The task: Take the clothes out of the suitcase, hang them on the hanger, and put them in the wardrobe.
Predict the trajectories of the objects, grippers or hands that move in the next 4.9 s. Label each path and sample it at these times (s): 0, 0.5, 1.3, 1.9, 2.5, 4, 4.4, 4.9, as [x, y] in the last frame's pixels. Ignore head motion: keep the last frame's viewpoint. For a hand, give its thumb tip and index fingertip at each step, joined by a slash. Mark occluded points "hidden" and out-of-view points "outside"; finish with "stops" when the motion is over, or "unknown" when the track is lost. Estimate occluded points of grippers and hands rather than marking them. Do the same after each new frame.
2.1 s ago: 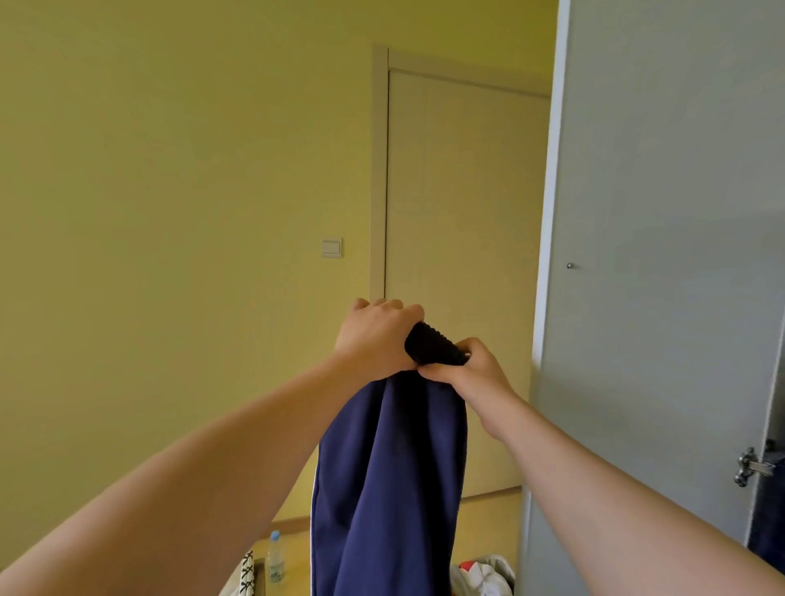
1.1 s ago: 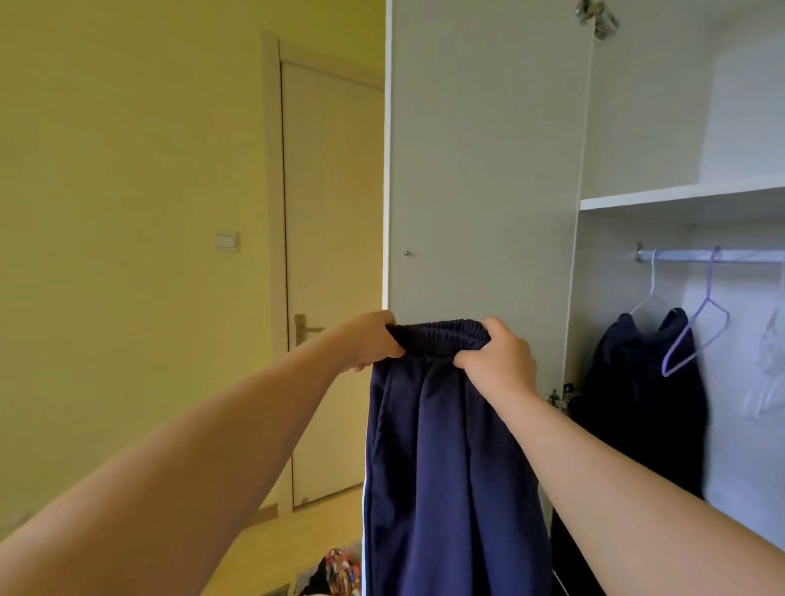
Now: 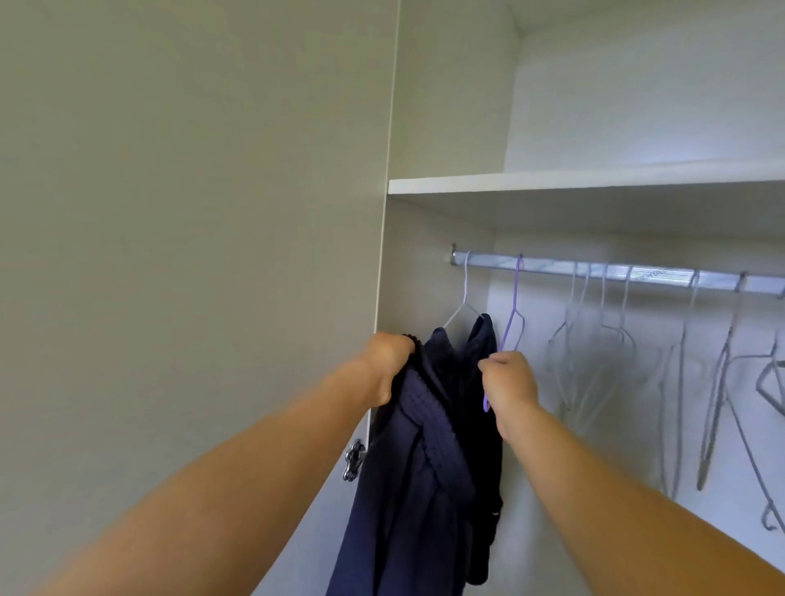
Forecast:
navy track pants with white side stripes: [407, 498] [428, 441] [429, 425] [454, 504] outside outside outside outside
purple hanger: [509, 334] [499, 324] [502, 307] [540, 339] [650, 467] outside outside outside
left hand: [407, 356]/[421, 358] [432, 341]/[446, 339] [435, 338]/[444, 341] [446, 346]/[447, 340] [531, 387]/[587, 403] [320, 431]/[307, 457] [324, 422]/[320, 425] [583, 542]/[545, 496]
right hand: [483, 368]/[483, 371] [459, 338]/[463, 350] [464, 335]/[464, 331] [522, 364]/[543, 391] [746, 580]/outside [762, 571]/outside [716, 576]/outside [652, 473]/outside

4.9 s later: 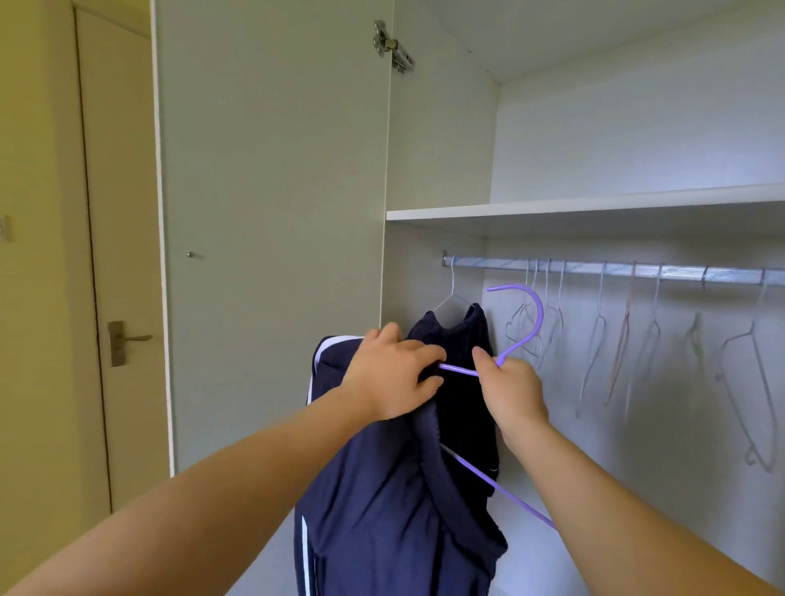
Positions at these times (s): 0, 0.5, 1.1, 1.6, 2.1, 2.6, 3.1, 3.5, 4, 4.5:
navy track pants with white side stripes: [386, 504] [404, 490] [373, 478] [381, 470] [382, 481] [420, 500] [465, 517] [484, 506] [467, 444] [461, 369]
purple hanger: [472, 387] [463, 303] [415, 274] [382, 311] [395, 332] [416, 355] [459, 363] [477, 366] [460, 325] [468, 279]
left hand: [437, 364]/[436, 359] [420, 313]/[419, 314] [366, 282]/[362, 280] [332, 307]/[314, 320] [355, 341]/[340, 335] [347, 335]/[343, 351] [400, 370]/[401, 383] [386, 338]/[393, 336] [408, 332]/[409, 337] [423, 301]/[423, 307]
right hand: [478, 346]/[496, 381] [428, 359]/[437, 343] [444, 475]/[458, 466] [520, 397]/[545, 398] [466, 377]/[514, 385] [457, 374]/[502, 387] [505, 397]/[527, 408] [503, 410]/[502, 415] [459, 336]/[459, 343] [462, 293]/[459, 295]

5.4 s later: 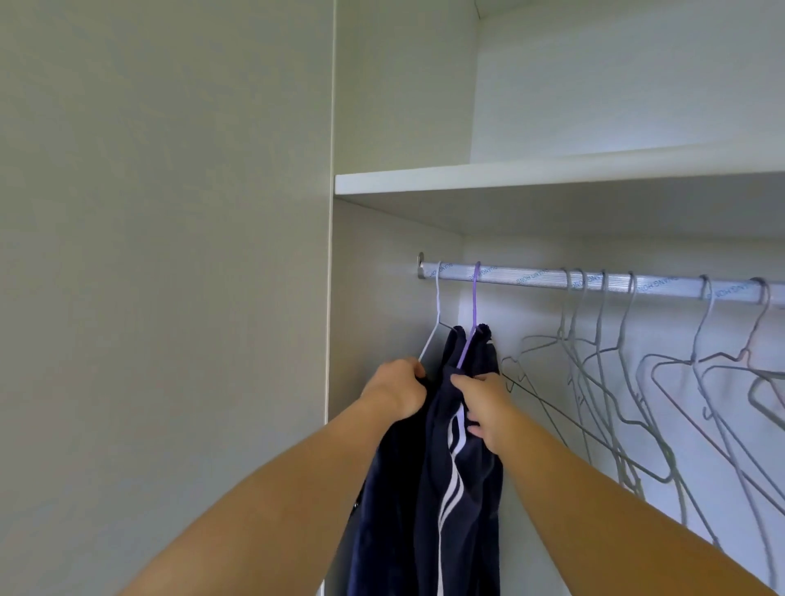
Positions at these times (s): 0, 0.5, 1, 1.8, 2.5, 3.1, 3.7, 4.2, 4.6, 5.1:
navy track pants with white side stripes: [460, 485] outside stops
purple hanger: [471, 338] [467, 318] stops
left hand: [412, 383]/[422, 372] [400, 540]/[414, 519] unknown
right hand: [449, 377]/[459, 381] [493, 586]/[478, 571] unknown

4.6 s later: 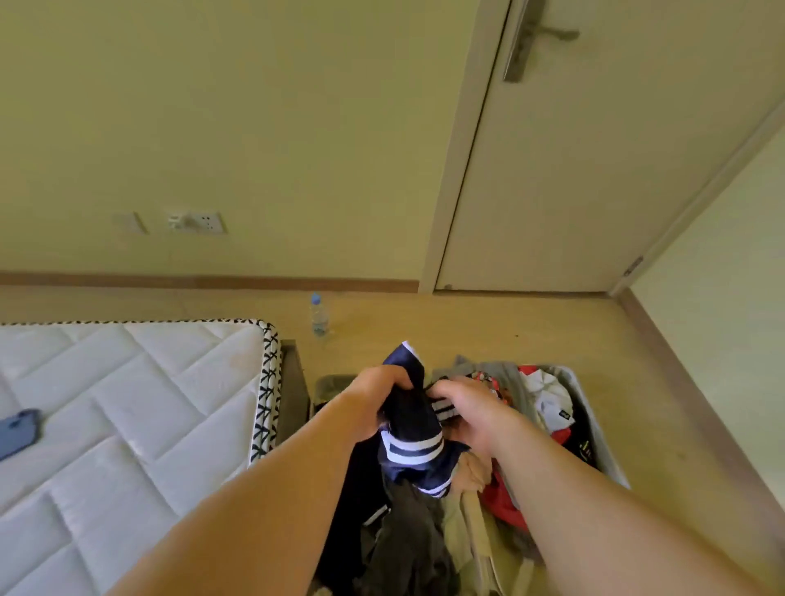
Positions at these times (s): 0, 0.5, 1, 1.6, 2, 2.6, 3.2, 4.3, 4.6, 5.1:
shiny navy striped pants with white pocket lining: [415, 436] [424, 390] [374, 396] hidden hidden hidden hidden hidden hidden hidden
left hand: [409, 386]/[410, 385] [425, 281]/[479, 212] outside unknown
right hand: [428, 394]/[428, 395] [516, 259]/[486, 227] [432, 183]/[456, 54] unknown

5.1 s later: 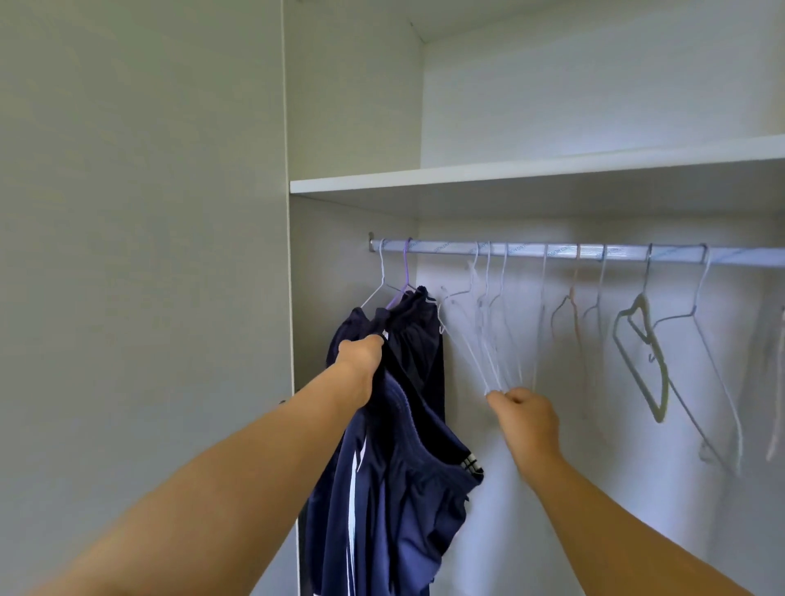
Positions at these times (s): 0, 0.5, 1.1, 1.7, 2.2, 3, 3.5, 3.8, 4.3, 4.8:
shiny navy striped pants with white pocket lining: [399, 492] [365, 549] [332, 560] [379, 565] [393, 545] [355, 512] [358, 523] [355, 543] [373, 567] [410, 582]
white wire hanger: [472, 326] [503, 408] [502, 440] [490, 419] [461, 325] [394, 300] [372, 316] [390, 357] [437, 376] [438, 380]
left hand: [382, 336]/[358, 345] [342, 354]/[336, 362] [320, 351]/[317, 358] [439, 411]/[435, 374] [410, 325]/[399, 312] [342, 297]/[325, 303] [308, 315]/[262, 345] [335, 351]/[287, 365] [360, 342]/[322, 370] [359, 392]/[331, 414]
right hand: [493, 400]/[516, 411] [526, 378]/[536, 412] [523, 423]/[554, 436] [482, 385]/[497, 410] [422, 401]/[425, 373] [456, 502]/[461, 495] [527, 430]/[527, 422] [538, 406]/[527, 415] [432, 375]/[444, 385] [449, 375]/[491, 403]

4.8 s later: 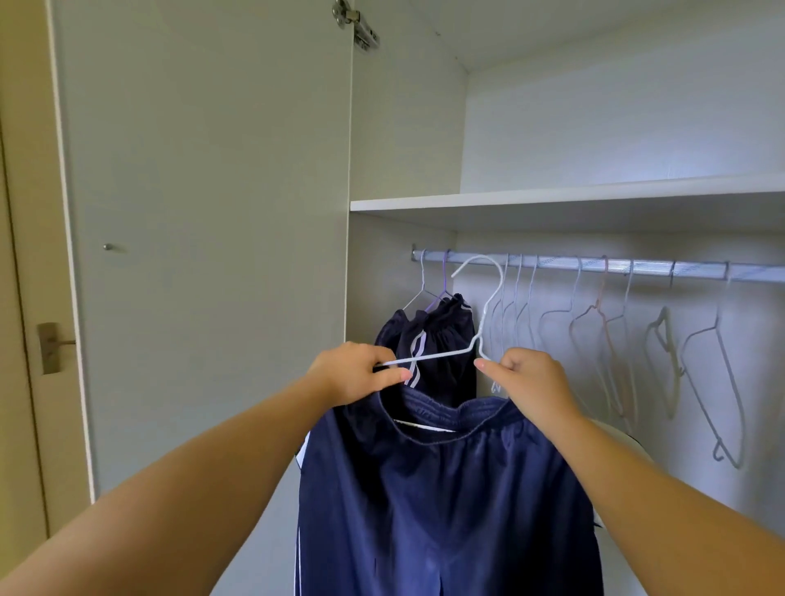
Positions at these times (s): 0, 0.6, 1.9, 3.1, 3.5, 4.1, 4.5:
navy track pants with white side stripes: [439, 350] [439, 350] [400, 355] [409, 364] [413, 400] [415, 433] [415, 433]
shiny navy striped pants with white pocket lining: [442, 504] [443, 497] [467, 392] [453, 382] [458, 410] stops
white wire hanger: [469, 359] [470, 357] [465, 287] [454, 294] [466, 296] [466, 296] hidden
left hand: [407, 366]/[386, 380] [410, 351]/[414, 358] [417, 304]/[422, 310] [437, 315]/[440, 308] [434, 326]/[431, 320] [375, 434]/[382, 433] [228, 568]/[237, 565]
right hand: [478, 357]/[509, 379] [498, 369]/[520, 397] [455, 300]/[455, 300] [452, 315]/[448, 314] [455, 331]/[455, 336] [408, 449]/[402, 449] [268, 574]/[260, 583]

